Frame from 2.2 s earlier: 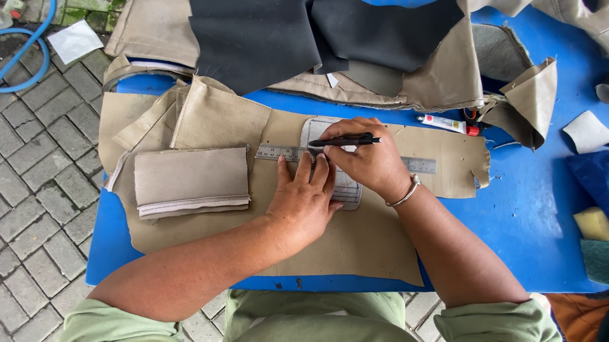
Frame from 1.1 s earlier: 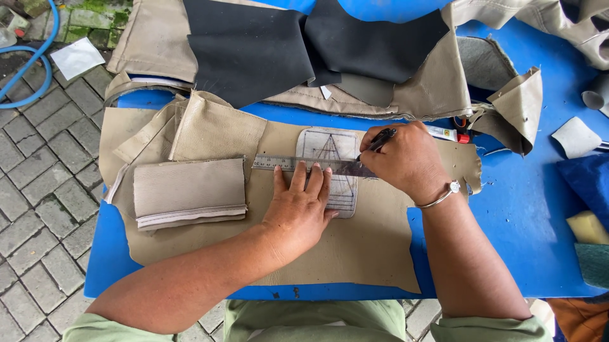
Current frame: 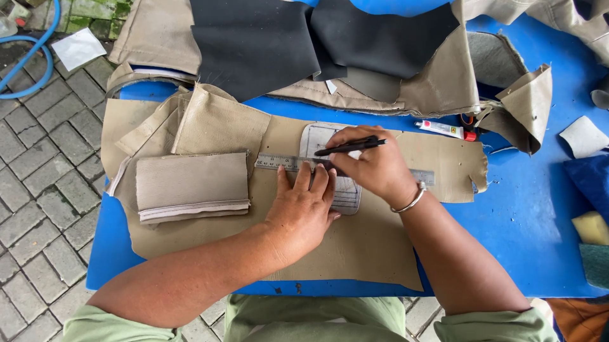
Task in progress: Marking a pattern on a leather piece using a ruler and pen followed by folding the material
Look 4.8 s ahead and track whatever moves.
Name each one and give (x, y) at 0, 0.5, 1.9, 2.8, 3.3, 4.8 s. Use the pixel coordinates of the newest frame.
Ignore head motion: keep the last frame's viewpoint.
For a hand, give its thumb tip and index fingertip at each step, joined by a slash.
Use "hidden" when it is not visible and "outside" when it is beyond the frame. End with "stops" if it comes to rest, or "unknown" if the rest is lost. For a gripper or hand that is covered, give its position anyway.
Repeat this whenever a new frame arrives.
black pen: (350, 146) (350, 149) (374, 140) (369, 140) (371, 139) (349, 153)
right hand: (331, 154)/(328, 148) (335, 156)/(331, 151) (364, 150)/(368, 151) (362, 149)/(372, 152) (364, 152)/(371, 152) (337, 160)/(331, 158)

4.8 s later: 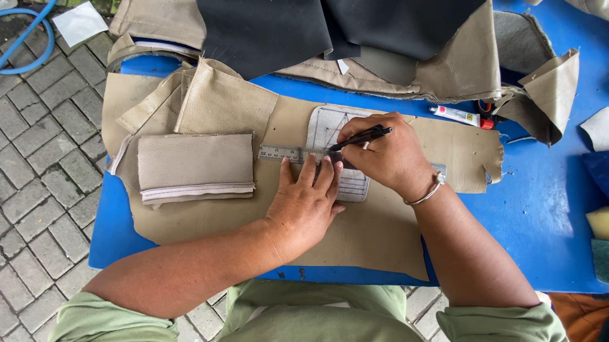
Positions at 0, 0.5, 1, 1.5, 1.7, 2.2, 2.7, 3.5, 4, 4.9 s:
black pen: (361, 138) (391, 131) (390, 129) (384, 132) (366, 139) (357, 143) (381, 140) (388, 135) (384, 135) (360, 149)
right hand: (348, 145)/(342, 142) (380, 141)/(380, 141) (378, 139)/(384, 146) (380, 142)/(384, 144) (347, 148)/(342, 142) (337, 150)/(334, 146) (371, 152)/(367, 152) (381, 143)/(393, 153) (377, 144)/(394, 155) (340, 157)/(334, 152)

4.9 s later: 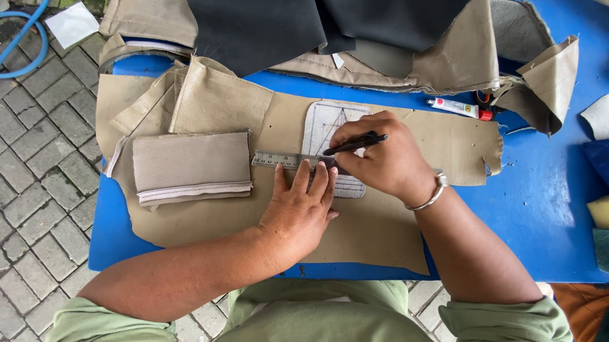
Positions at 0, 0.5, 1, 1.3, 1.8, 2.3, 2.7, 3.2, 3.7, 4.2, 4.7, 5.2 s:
black pen: (356, 143) (353, 143) (381, 135) (384, 135) (380, 136) (378, 138) (345, 148) (365, 145) (380, 141) (381, 140) (380, 138) (354, 148)
right hand: (336, 152)/(330, 147) (340, 151)/(332, 148) (374, 147)/(375, 150) (373, 147)/(382, 153) (374, 145)/(386, 154) (383, 149)/(377, 150) (330, 156)/(321, 155) (354, 155)/(356, 157) (369, 155)/(378, 162) (375, 151)/(390, 159) (378, 134)/(407, 155) (346, 155)/(337, 153)

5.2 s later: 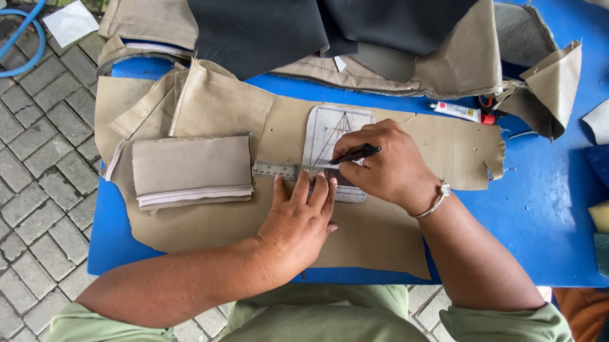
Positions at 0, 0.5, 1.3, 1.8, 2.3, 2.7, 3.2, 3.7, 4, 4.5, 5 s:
black pen: (356, 154) (353, 157) (372, 155) (391, 158) (399, 158) (384, 156) (371, 165) (372, 162) (373, 162) (349, 178) (372, 169)
left hand: (335, 226)/(332, 181) (336, 233)/(333, 185) (335, 234)/(333, 186) (335, 234)/(332, 187) (335, 234)/(334, 187) (334, 239)/(332, 190) (337, 243)/(332, 193) stops
right hand: (348, 161)/(339, 159) (344, 165)/(335, 162) (373, 166)/(359, 169) (382, 168)/(371, 167) (395, 170)/(379, 170) (372, 162)/(363, 159) (358, 168)/(349, 164) (359, 166)/(351, 165) (359, 166)/(351, 164) (331, 178)/(323, 176) (356, 179)/(353, 175)

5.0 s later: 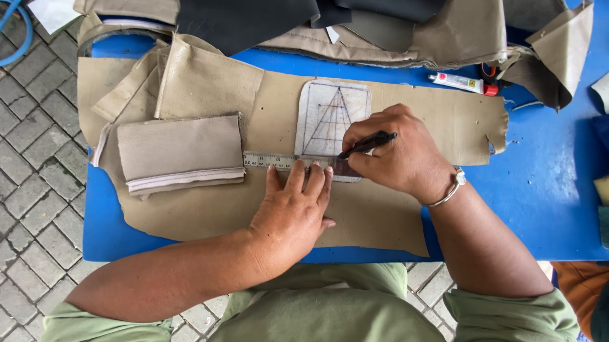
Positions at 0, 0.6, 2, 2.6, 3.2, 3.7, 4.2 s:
black pen: (367, 144) (381, 141) (368, 143) (351, 149) (348, 153) (364, 156) (378, 155)
left hand: (331, 221)/(327, 173) (337, 224)/(327, 176) (349, 220)/(337, 176) stops
right hand: (350, 155)/(348, 151) (377, 151)/(388, 157) (344, 152)/(338, 146) (332, 156)/(325, 152) (327, 160)/(323, 156) (349, 163)/(349, 165) (369, 161)/(378, 166)

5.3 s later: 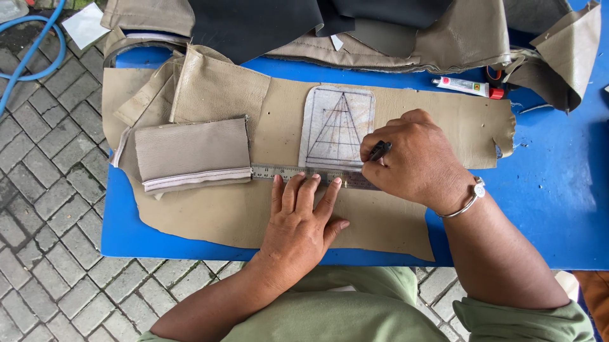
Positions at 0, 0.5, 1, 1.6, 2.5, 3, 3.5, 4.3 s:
black pen: (378, 152) (341, 160) (354, 163) (374, 157) (353, 159) (340, 169) (368, 168) (399, 90)
steel ruler: (350, 180) (349, 180) (350, 179) (350, 179) (349, 185) (349, 186) (350, 186) (348, 194)
left hand: (347, 221)/(337, 181) (345, 221)/(333, 181) (347, 221)/(335, 182) (347, 222)/(336, 182) (345, 224)/(335, 188) (345, 223)/(332, 187) (345, 224)/(336, 189) (327, 179)/(334, 152)
right hand: (372, 156)/(377, 167) (327, 164)/(318, 165) (349, 169)/(341, 171) (367, 160)/(375, 169) (340, 161)/(329, 163) (329, 171)/(318, 174) (357, 175)/(361, 180) (386, 130)/(393, 121)

